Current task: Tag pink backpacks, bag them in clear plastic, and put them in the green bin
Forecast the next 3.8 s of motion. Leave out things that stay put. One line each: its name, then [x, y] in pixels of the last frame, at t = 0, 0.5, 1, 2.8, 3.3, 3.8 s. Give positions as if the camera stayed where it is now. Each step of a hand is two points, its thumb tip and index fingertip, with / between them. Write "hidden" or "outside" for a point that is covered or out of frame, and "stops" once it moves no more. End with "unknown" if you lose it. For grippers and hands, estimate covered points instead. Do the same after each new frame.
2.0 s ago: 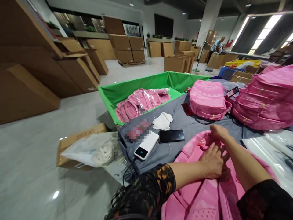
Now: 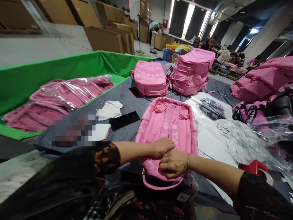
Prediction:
pink backpack: [168, 137] [167, 135] [175, 138] [165, 141] [168, 140] [167, 148]
clear plastic bag: hidden hidden hidden [207, 107] [207, 103] [176, 120]
left hand: [171, 153]/[170, 153] [170, 153]/[170, 152] [72, 140]/[75, 135] [172, 132]/[175, 124] [173, 125]/[174, 121] [162, 126]/[163, 119]
right hand: [162, 177]/[162, 173] [161, 169]/[163, 168] [161, 147]/[158, 137] [202, 106]/[202, 110] [183, 107]/[187, 113] [192, 104]/[189, 110]

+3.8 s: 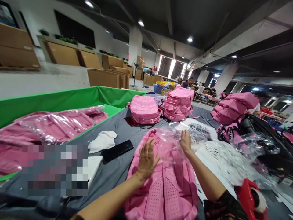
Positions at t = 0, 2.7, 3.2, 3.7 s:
pink backpack: [163, 180] [159, 196] stops
clear plastic bag: [170, 145] hidden hidden [162, 154]

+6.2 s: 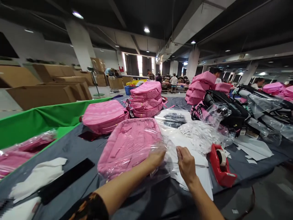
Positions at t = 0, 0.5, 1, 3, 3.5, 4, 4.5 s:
clear plastic bag: [136, 153] [133, 159] [124, 177] [125, 174] [132, 175] [128, 173] [128, 166]
right hand: [178, 150]/[174, 149] [181, 179]/[180, 175] [182, 207]/[183, 208] unknown

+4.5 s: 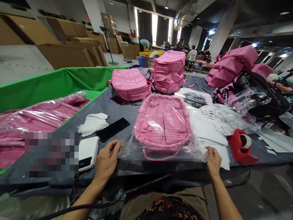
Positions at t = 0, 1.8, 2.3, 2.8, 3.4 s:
right hand: [209, 145]/[205, 148] [261, 147]/[259, 154] [250, 149]/[251, 156] [254, 157]/[258, 167] [173, 144]/[180, 140]

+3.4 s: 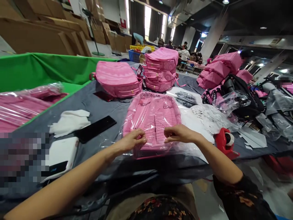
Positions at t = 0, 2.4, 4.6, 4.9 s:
pink backpack: [152, 122] hidden [159, 114] [123, 110]
clear plastic bag: [152, 125] hidden [159, 113] [125, 109]
right hand: [163, 144]/[171, 140] [221, 147]/[222, 157] unknown

